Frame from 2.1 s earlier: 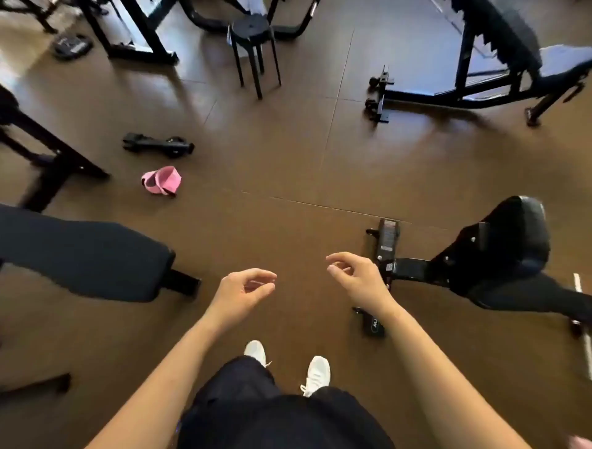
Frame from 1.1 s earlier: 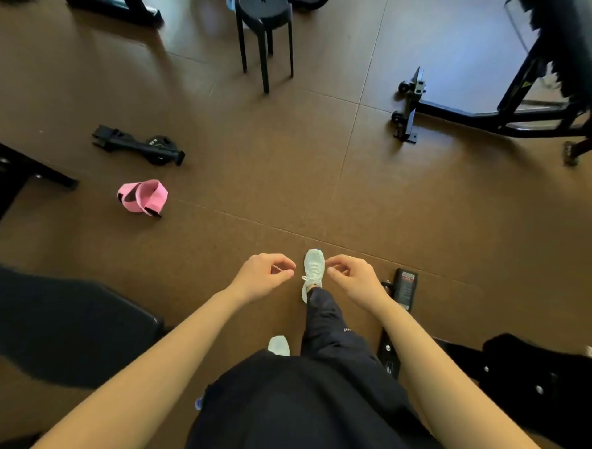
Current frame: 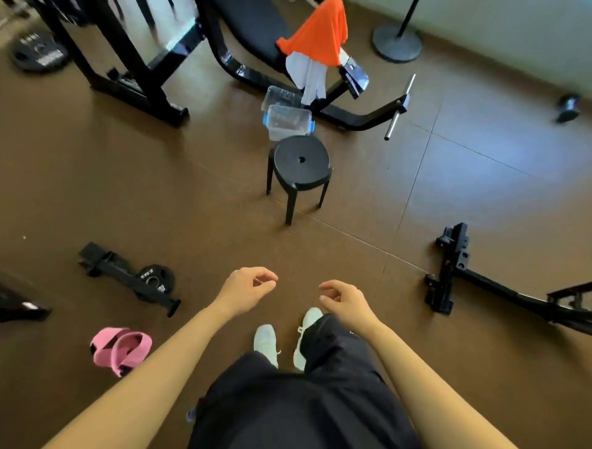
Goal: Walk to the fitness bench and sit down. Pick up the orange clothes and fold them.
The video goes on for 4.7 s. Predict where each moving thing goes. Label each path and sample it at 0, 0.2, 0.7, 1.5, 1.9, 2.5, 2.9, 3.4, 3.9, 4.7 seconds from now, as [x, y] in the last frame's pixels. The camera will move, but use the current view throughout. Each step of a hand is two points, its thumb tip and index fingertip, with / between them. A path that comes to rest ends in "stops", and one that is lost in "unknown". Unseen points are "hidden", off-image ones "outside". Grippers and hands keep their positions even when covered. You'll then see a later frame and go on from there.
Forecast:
orange shirt: [319, 35] [319, 35] [319, 35] [319, 35] [318, 36] [317, 5] [301, 15] [300, 71] [298, 86] [291, 71]
left hand: [273, 283]/[277, 281] [284, 215]/[288, 215] [300, 96]/[304, 95] outside outside/[324, 3] outside outside [291, 51]/[285, 56] [283, 69]/[281, 70] [283, 29]/[283, 30]
right hand: [321, 300]/[319, 293] [326, 227]/[324, 221] [335, 96]/[332, 97] outside [339, 3]/[338, 8] outside outside [318, 33]/[315, 24] [331, 72]/[328, 68] [312, 70]/[313, 67]

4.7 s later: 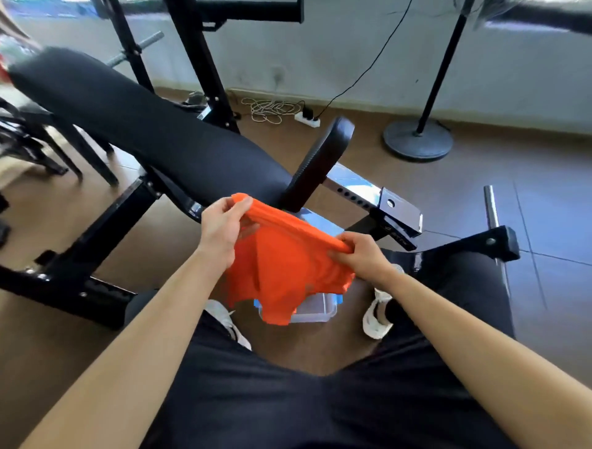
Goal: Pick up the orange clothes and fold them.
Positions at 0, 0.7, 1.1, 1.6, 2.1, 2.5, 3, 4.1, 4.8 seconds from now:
orange shirt: [285, 259] [306, 263] [295, 273] [269, 279] [255, 268] [250, 271] [267, 255] [285, 226] [298, 266]
left hand: [250, 200]/[250, 203] [261, 260]/[254, 260] [292, 264]/[283, 240] [247, 232]/[245, 235] [243, 220]/[240, 230] [214, 223]/[213, 230] [194, 221]/[198, 228] [196, 144]/[197, 156] [285, 204]/[286, 212]
right hand: [332, 257]/[332, 254] [329, 223]/[323, 217] [307, 234]/[304, 230] [290, 293]/[284, 274] [275, 290]/[288, 274] [303, 273]/[307, 277] [327, 210]/[334, 215] [347, 123]/[352, 131] [301, 202]/[300, 203]

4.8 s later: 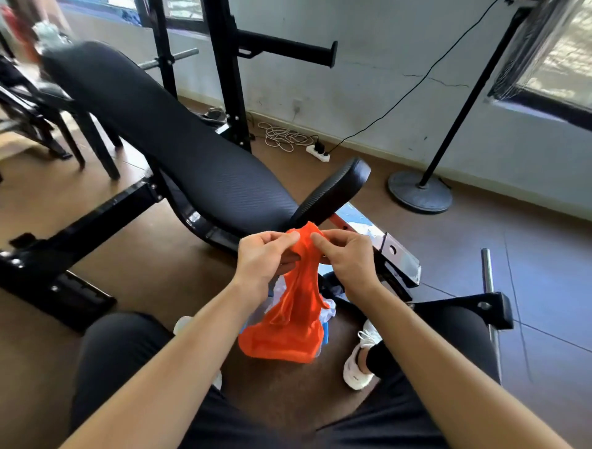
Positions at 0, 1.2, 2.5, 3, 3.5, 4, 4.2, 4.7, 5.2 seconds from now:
orange shirt: [296, 301] [313, 302] [306, 289] [302, 286] [305, 258] [307, 247] [320, 233] [338, 215] [353, 232]
left hand: [297, 236]/[298, 244] [296, 283]/[296, 278] [295, 253]/[291, 243] [286, 228]/[281, 223] [275, 164]/[278, 160] [299, 244]/[294, 226] [317, 268]/[314, 253] [354, 261]/[315, 235] [326, 258]/[329, 253]
right hand: [313, 236]/[312, 237] [349, 261]/[343, 253] [350, 246]/[338, 245] [357, 235]/[343, 231] [346, 207]/[332, 194] [345, 140]/[338, 126] [349, 134]/[345, 120] [368, 131]/[371, 115] [409, 114]/[411, 100]

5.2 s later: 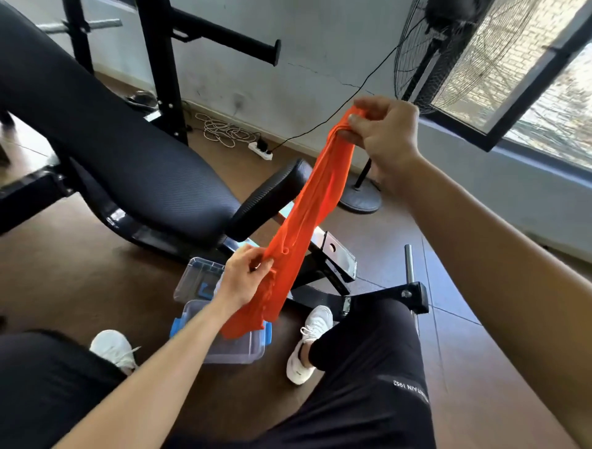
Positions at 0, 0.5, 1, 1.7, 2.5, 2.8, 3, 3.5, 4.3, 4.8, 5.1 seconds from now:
orange shirt: [298, 231] [288, 246] [282, 246] [297, 210] [281, 182] [292, 181] [307, 183] [283, 252] [299, 242] [276, 246] [234, 277]
left hand: [271, 258]/[274, 253] [249, 265]/[247, 256] [253, 284]/[243, 273] [260, 272]/[269, 262] [280, 233]/[264, 227] [285, 233]/[266, 230] [279, 233]/[276, 234] [248, 248]/[251, 249] [256, 261]/[254, 259] [226, 229]/[230, 234] [218, 221]/[221, 228]
right hand: [350, 120]/[352, 107] [370, 142]/[372, 131] [364, 144]/[365, 134] [341, 108]/[343, 91] [321, 85]/[325, 65] [327, 101]/[330, 81] [342, 112]/[347, 86] [358, 156]/[358, 154] [375, 165]/[373, 173] [370, 196]/[370, 195] [305, 254]/[310, 240]

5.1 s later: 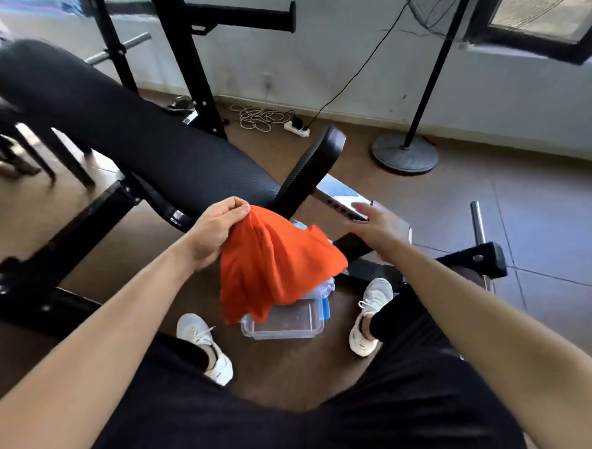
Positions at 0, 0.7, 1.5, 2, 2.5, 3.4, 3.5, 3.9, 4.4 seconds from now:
orange shirt: [273, 259] [265, 261] [271, 276] [261, 279] [259, 271] [272, 281] [273, 279] [292, 282] [283, 284]
left hand: [249, 207]/[253, 213] [213, 215]/[222, 218] [214, 257]/[224, 250] [219, 264]/[220, 246] [215, 259]/[212, 251] [269, 259]/[275, 256] [263, 256]/[281, 254] [253, 263]/[254, 248] [272, 261]/[275, 262]
right hand: [346, 228]/[350, 212] [299, 254]/[298, 257] [305, 248]/[299, 229] [304, 260]/[295, 250] [304, 240]/[302, 241] [276, 258]/[275, 258] [274, 262]/[279, 257] [295, 261]/[292, 256] [295, 262]/[288, 249]

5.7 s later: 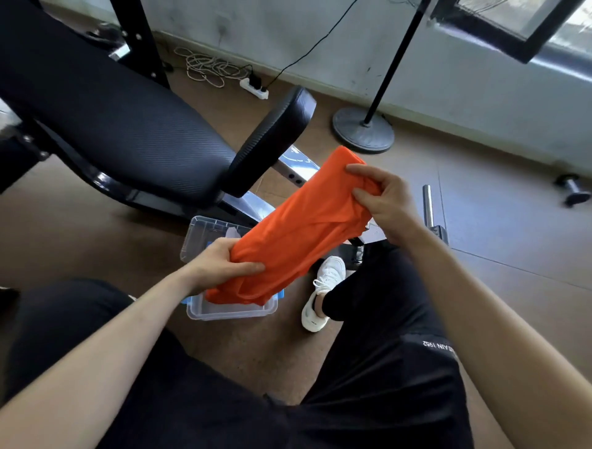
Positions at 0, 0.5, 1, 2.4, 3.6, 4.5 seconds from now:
orange shirt: [301, 231] [266, 253] [217, 280] [231, 272] [229, 276] [237, 262]
left hand: [264, 266]/[265, 255] [231, 260]/[236, 255] [208, 228]/[236, 252] [221, 247]/[215, 235] [243, 263]/[238, 228] [238, 271]/[232, 241]
right hand: [356, 191]/[350, 166] [332, 217]/[324, 196] [250, 276]/[221, 262] [251, 276]/[250, 262] [241, 265]/[242, 234] [252, 248]/[250, 217]

